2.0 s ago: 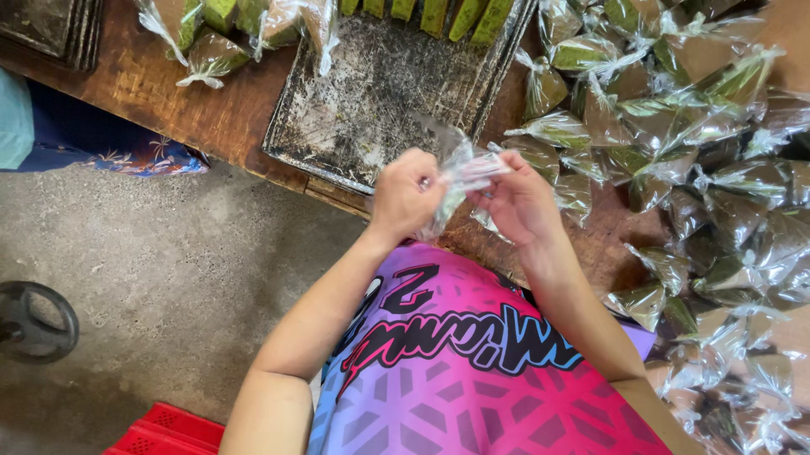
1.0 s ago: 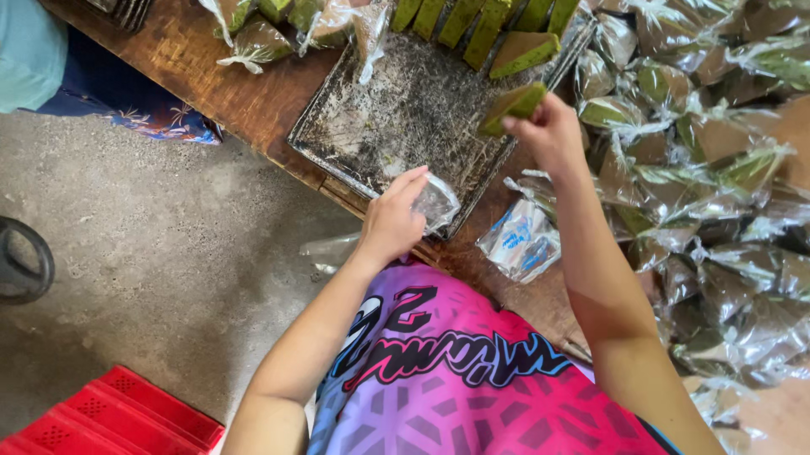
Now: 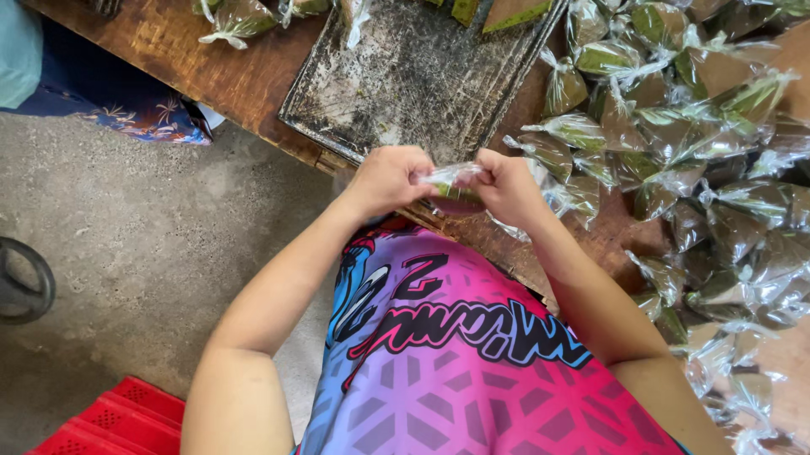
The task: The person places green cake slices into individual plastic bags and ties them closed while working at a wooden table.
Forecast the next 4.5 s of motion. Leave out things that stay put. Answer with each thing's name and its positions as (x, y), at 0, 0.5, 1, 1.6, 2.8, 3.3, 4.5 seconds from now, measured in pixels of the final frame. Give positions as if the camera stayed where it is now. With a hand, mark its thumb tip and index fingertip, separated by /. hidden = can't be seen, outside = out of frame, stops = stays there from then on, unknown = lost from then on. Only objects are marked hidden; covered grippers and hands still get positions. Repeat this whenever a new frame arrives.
green cake slice: (456, 195) (433, 102) (482, 204) (449, 207) hidden hidden hidden
green cake slice: (513, 13) (513, 13) (513, 13) (513, 13) (513, 13) (513, 13) outside
clear plastic bag: (454, 185) (440, 106) (483, 202) (448, 200) hidden hidden hidden
clear plastic bag: hidden hidden hidden hidden (451, 203) (464, 179) (398, 157)
bunch of spare clear bags: (343, 187) (334, 185) (416, 211) (342, 204) hidden hidden (311, 220)
left hand: (436, 192)/(427, 175) (447, 153)/(434, 159) (446, 166)/(463, 169) (444, 178)/(450, 125) (445, 169)/(413, 169) (440, 185)/(447, 166) (374, 167)/(383, 137)
right hand: (465, 179)/(491, 181) (483, 139)/(476, 142) (495, 162)/(485, 165) (447, 160)/(453, 160) (499, 157)/(505, 121) (496, 160)/(492, 166) outside

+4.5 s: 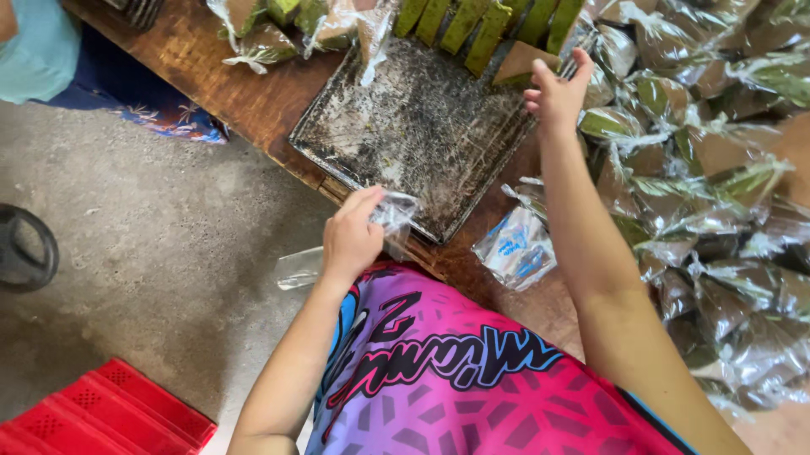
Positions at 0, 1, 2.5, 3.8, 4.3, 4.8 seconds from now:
green cake slice: (524, 66) (433, 250) (435, 312) hidden hidden hidden
clear plastic bag: (395, 214) (444, 232) (442, 280) hidden hidden hidden
clear plastic bag: hidden hidden hidden (441, 261) (462, 227) (478, 243)
bunch of spare clear bags: (301, 268) hidden (320, 270) hidden hidden hidden
left hand: (370, 221)/(382, 193) (431, 245)/(451, 207) (440, 260)/(444, 251) (443, 196)/(453, 214) (455, 217)/(449, 192) (457, 225)/(442, 233)
right hand: (535, 51)/(576, 37) (441, 258)/(449, 238) (437, 277)/(436, 269) (534, 221)/(544, 205) (497, 220)/(491, 227) (509, 216)/(518, 189)

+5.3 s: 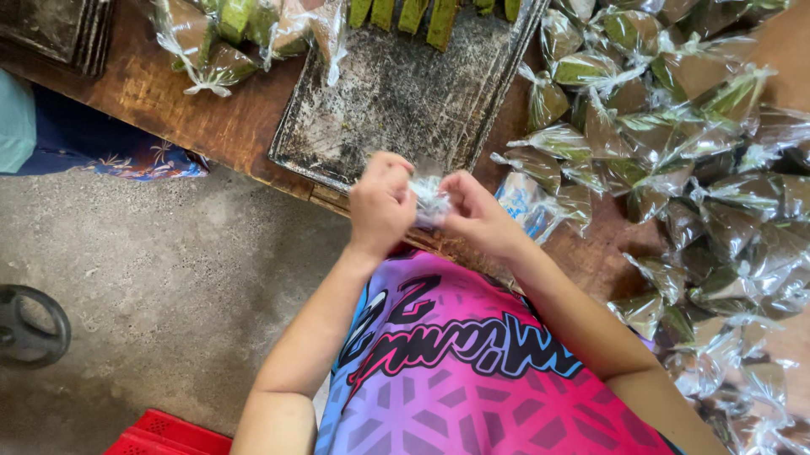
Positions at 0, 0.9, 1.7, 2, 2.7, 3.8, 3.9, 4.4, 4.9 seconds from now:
green cake slice: (442, 23) (428, 96) (438, 238) (442, 219) (437, 242) (465, 255) (457, 263) hidden hidden
clear plastic bag: (428, 201) (409, 192) (441, 226) (445, 208) (440, 234) (464, 247) (456, 255) hidden hidden
clear plastic bag: hidden hidden hidden hidden hidden hidden hidden (429, 217) (471, 224)
left hand: (407, 186)/(404, 190) (385, 199)/(395, 168) (422, 235)/(409, 221) (415, 208)/(411, 205) (426, 209)/(428, 227) (456, 220)/(448, 219) (461, 231)/(451, 230) (411, 169)/(419, 163) (447, 234)/(445, 233)
right hand: (442, 217)/(443, 199) (436, 117)/(432, 84) (452, 220)/(474, 219) (458, 187)/(452, 180) (466, 224)/(459, 222) (454, 213)/(448, 218) (450, 213)/(448, 217) (432, 215)/(430, 198) (468, 181)/(472, 167)

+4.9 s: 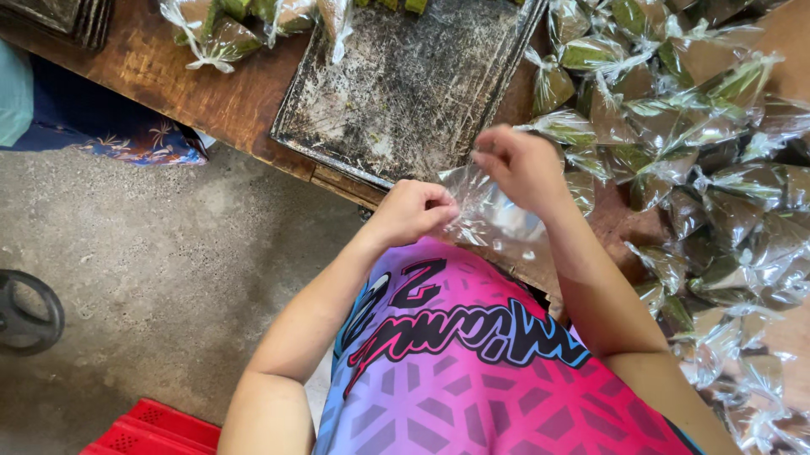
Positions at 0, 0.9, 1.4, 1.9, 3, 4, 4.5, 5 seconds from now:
green cake slice: (415, 6) (415, 6) (433, 76) (444, 191) (474, 205) (468, 226) (464, 237) hidden
clear plastic bag: (478, 202) (391, 136) (409, 167) (447, 192) (483, 212) (471, 226) (465, 234) hidden
left hand: (454, 213)/(451, 213) (370, 162)/(376, 131) (394, 180)/(402, 150) (428, 195)/(452, 161) (429, 193)/(438, 199) (437, 198)/(435, 194) (458, 214)/(449, 215) (432, 213)/(441, 176)
right hand: (476, 157)/(480, 144) (425, 107)/(429, 75) (442, 76)/(439, 46) (452, 217)/(470, 193) (479, 191)/(472, 194) (440, 194)/(439, 188) (454, 193)/(447, 198) (591, 170)/(609, 126)

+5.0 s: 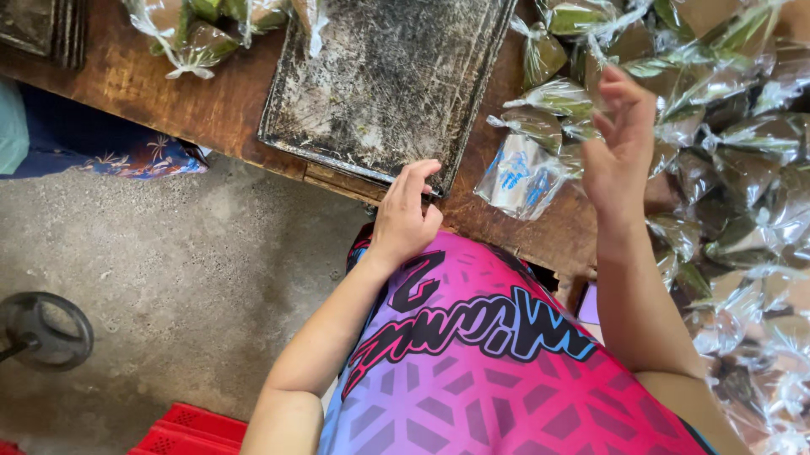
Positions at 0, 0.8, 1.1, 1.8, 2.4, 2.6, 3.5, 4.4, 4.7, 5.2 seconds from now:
clear plastic bag: hidden hidden hidden hidden hidden hidden hidden (454, 195) (449, 194) (470, 209)
blue-printed pack of plastic bags: (520, 178) (490, 171) (476, 163) (475, 173) (475, 175) (473, 176) (488, 193) (519, 184) stops
bunch of spare clear bags: hidden hidden hidden hidden hidden hidden (445, 224) (366, 193) (343, 183) (353, 223)
left hand: (430, 205)/(435, 166) (488, 208)/(491, 189) (476, 203)/(489, 187) (471, 209)/(452, 202) (468, 196)/(458, 192) (463, 191)/(458, 187) (453, 201)/(453, 210) (412, 149)/(405, 174) (401, 149)/(393, 166) (443, 188)/(433, 197)
right hand: (592, 145)/(608, 96) (499, 190)/(489, 186) (491, 180)/(529, 149) (469, 189)/(466, 183) (467, 187)/(466, 180) (472, 187)/(466, 174) (501, 220)/(482, 166) (491, 139)/(481, 150) (476, 159)/(474, 147) (481, 155)/(481, 137)

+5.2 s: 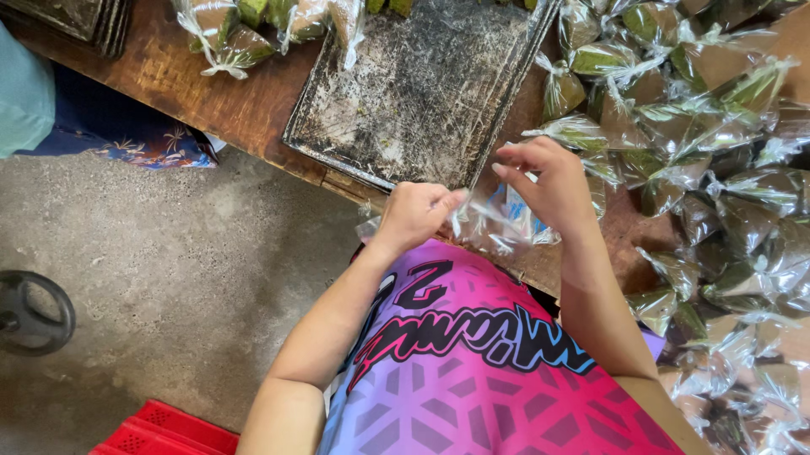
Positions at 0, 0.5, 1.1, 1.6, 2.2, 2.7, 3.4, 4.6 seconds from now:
green cake slice: (400, 6) (400, 6) (400, 6) (421, 77) (448, 165) (452, 188) (458, 219) (454, 228)
green cake slice: (375, 5) (375, 5) (375, 5) (399, 15) (441, 30) stops
clear plastic bag: (483, 221) (431, 189) (307, 205) (340, 190) (437, 202) (450, 209) (459, 210) (450, 221)
bunch of spare clear bags: (370, 225) (332, 202) hidden hidden (406, 235) (370, 217) (367, 238) (401, 244)
bagged cake slice: (347, 24) (347, 24) (344, 2) hidden hidden hidden hidden hidden
left hand: (460, 199)/(448, 207) (399, 170)/(389, 180) (289, 227)/(286, 199) (320, 206)/(324, 182) (421, 192)/(435, 169) (442, 203)/(464, 165) (433, 211)/(438, 201) (442, 200)/(450, 144)
right hand: (499, 170)/(501, 153) (463, 187)/(461, 185) (331, 26)/outside unknown

